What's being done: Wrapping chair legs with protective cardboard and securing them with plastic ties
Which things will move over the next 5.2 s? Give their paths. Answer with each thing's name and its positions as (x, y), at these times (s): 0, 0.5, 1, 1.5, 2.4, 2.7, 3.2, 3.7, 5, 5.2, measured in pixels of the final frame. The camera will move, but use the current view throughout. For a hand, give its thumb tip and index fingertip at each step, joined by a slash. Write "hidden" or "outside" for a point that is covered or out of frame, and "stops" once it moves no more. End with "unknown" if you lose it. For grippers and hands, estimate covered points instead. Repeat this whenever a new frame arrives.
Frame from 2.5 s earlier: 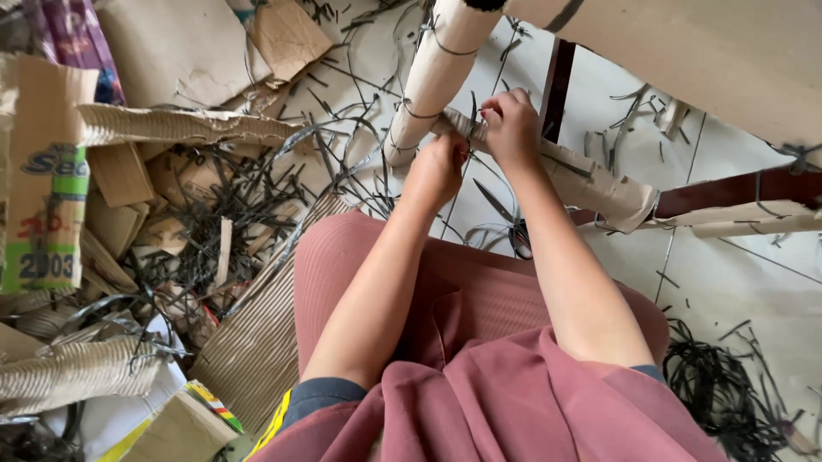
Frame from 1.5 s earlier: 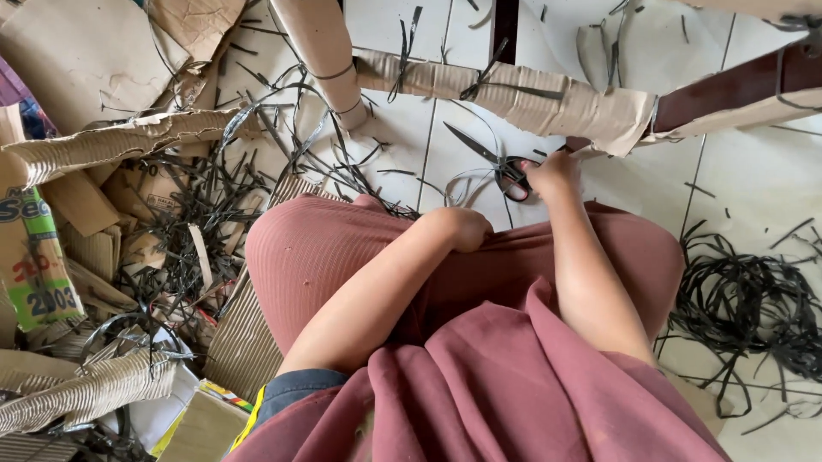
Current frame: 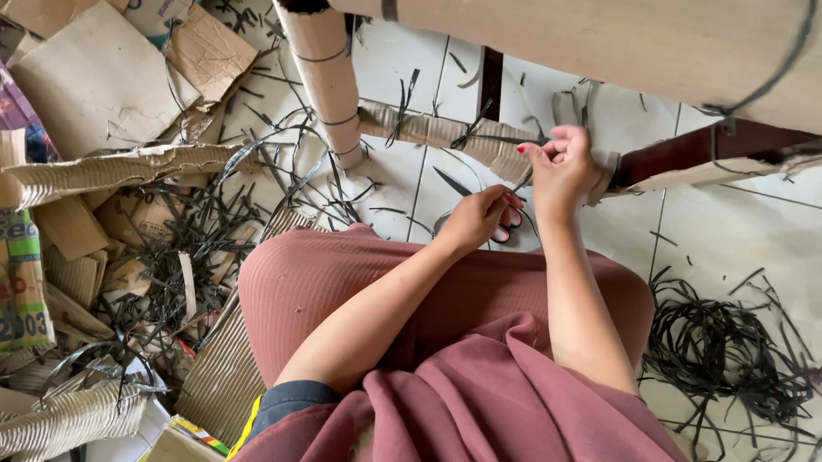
black plastic tie: (524, 177) (515, 182) (501, 186) (503, 169) (487, 176) (486, 182) (499, 171) (503, 165) (501, 172) (502, 156)
left hand: (504, 202)/(519, 205) (506, 200)/(515, 196) (487, 213)/(498, 212) (499, 204)/(503, 201) (482, 197)/(472, 175) (482, 208)/(484, 197) (495, 188)/(499, 178) (496, 168)/(502, 160) (492, 166)/(504, 148) (491, 169)/(498, 139)
right hand: (520, 144)/(553, 133) (503, 163)/(525, 132) (500, 168)/(517, 137) (488, 168)/(515, 167) (485, 164)/(504, 148) (480, 173)/(497, 151) (499, 160)/(497, 154) (509, 166)/(510, 167) (508, 170)/(501, 175) (505, 160)/(504, 162)

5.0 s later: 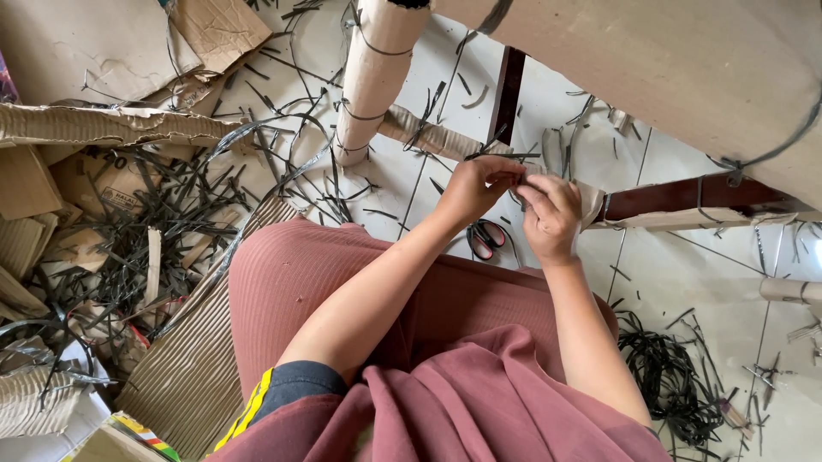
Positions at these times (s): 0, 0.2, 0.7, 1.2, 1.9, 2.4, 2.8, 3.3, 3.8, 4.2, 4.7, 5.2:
black plastic tie: (518, 187) (523, 172) (516, 173) (523, 178) (514, 181) (517, 173) (513, 168) (527, 178) (538, 166) (534, 167) (539, 160) (526, 165)
left hand: (509, 180)/(524, 165) (509, 183)/(522, 155) (503, 184)/(513, 129) (524, 202)/(513, 182) (510, 188)/(508, 182) (490, 224)/(493, 213) (498, 222)/(499, 216) (520, 192)/(524, 175) (532, 160)/(528, 151) (531, 147)/(529, 149) (531, 160)/(527, 154) (508, 168)/(517, 159)
right hand: (525, 186)/(517, 190) (524, 176)/(523, 178) (519, 177)/(519, 180) (529, 170)/(518, 180) (520, 188)/(516, 183) (535, 144)/(533, 151) (523, 145)/(523, 145) (529, 177)/(528, 185) (527, 173)/(522, 181) (525, 175)/(519, 183) (544, 157)/(539, 162) (532, 171)/(522, 170)

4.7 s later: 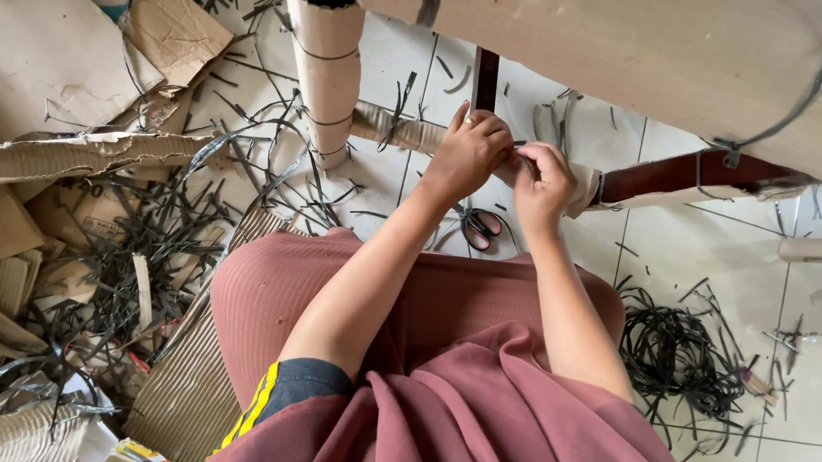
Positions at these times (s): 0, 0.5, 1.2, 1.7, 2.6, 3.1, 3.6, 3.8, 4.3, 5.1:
black plastic tie: (514, 153) (501, 158) stops
black plastic tie: hidden hidden hidden hidden (467, 212) (459, 210) (534, 244) (547, 208) (537, 219) (523, 201)
left hand: (510, 152)/(504, 145) (488, 161)/(497, 151) (496, 168)/(494, 165) (486, 156)/(480, 153) (465, 206)/(461, 203) (444, 221)/(444, 228) (521, 250)/(529, 252) (526, 234)/(532, 232) (516, 247)/(521, 243) (508, 222)/(516, 220)
right hand: (520, 148)/(515, 154) (511, 163)/(499, 164) (513, 164)/(506, 161) (516, 174)/(511, 175) (480, 201)/(480, 201) (471, 228)/(469, 225) (546, 231)/(543, 235) (566, 185)/(569, 186) (555, 172)/(556, 168) (537, 191)/(550, 168)

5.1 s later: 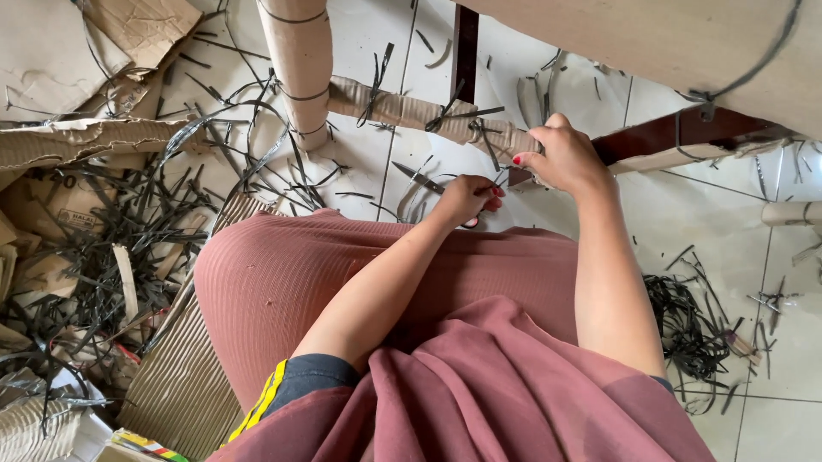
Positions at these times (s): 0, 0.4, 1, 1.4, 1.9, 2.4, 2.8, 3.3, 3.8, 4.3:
black plastic tie: (506, 172) (532, 164) (532, 157) (537, 154) (534, 166) (540, 161) (537, 159) (536, 162) stops
left hand: (492, 194)/(500, 192) (500, 202)/(507, 212) (499, 202)/(503, 206) (516, 177)/(528, 180) (525, 165)/(535, 138) (523, 170)/(519, 95) (521, 173)/(525, 103) (529, 173)/(531, 144) (520, 176)/(520, 173) (509, 196)/(519, 195)
right hand: (519, 160)/(532, 136) (530, 163)/(539, 146) (524, 159)/(525, 168) (537, 172)/(529, 166) (548, 180)/(538, 180) (545, 155)/(544, 150) (533, 167)/(537, 165) (539, 161)/(531, 160) (541, 168)/(541, 156) (547, 124)/(546, 141)

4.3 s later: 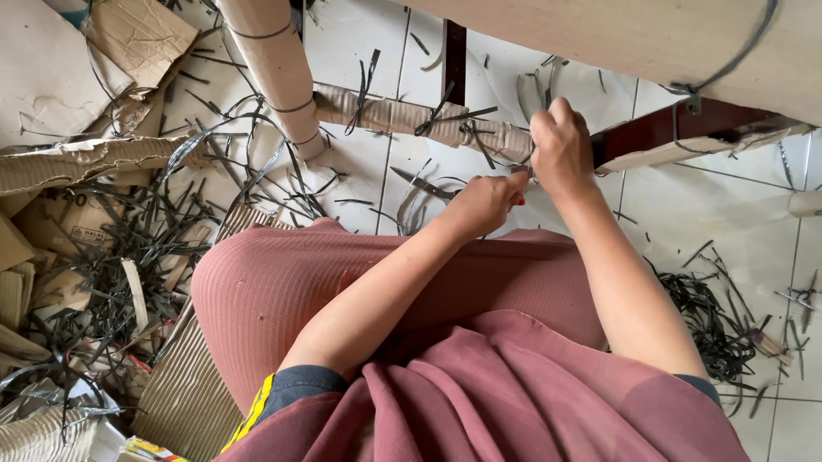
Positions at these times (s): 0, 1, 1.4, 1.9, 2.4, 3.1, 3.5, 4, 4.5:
black plastic tie: (528, 160) (518, 148) (512, 155) (518, 155) (543, 154) (527, 148) (528, 149) (528, 149) (521, 145)
left hand: (508, 198)/(518, 197) (509, 132)/(512, 131) (510, 136)/(511, 135) (520, 143)/(521, 141) (516, 152)/(519, 149) (515, 153)/(524, 122) (518, 145)/(521, 150) (522, 152)/(525, 152) (515, 131)/(512, 133)
right hand: (544, 122)/(543, 139) (513, 163)/(513, 168) (515, 164)/(515, 168) (520, 166)/(516, 168) (547, 152)/(541, 148) (534, 153)/(524, 154) (530, 155)/(527, 157) (531, 158)/(533, 159) (512, 178)/(511, 184)

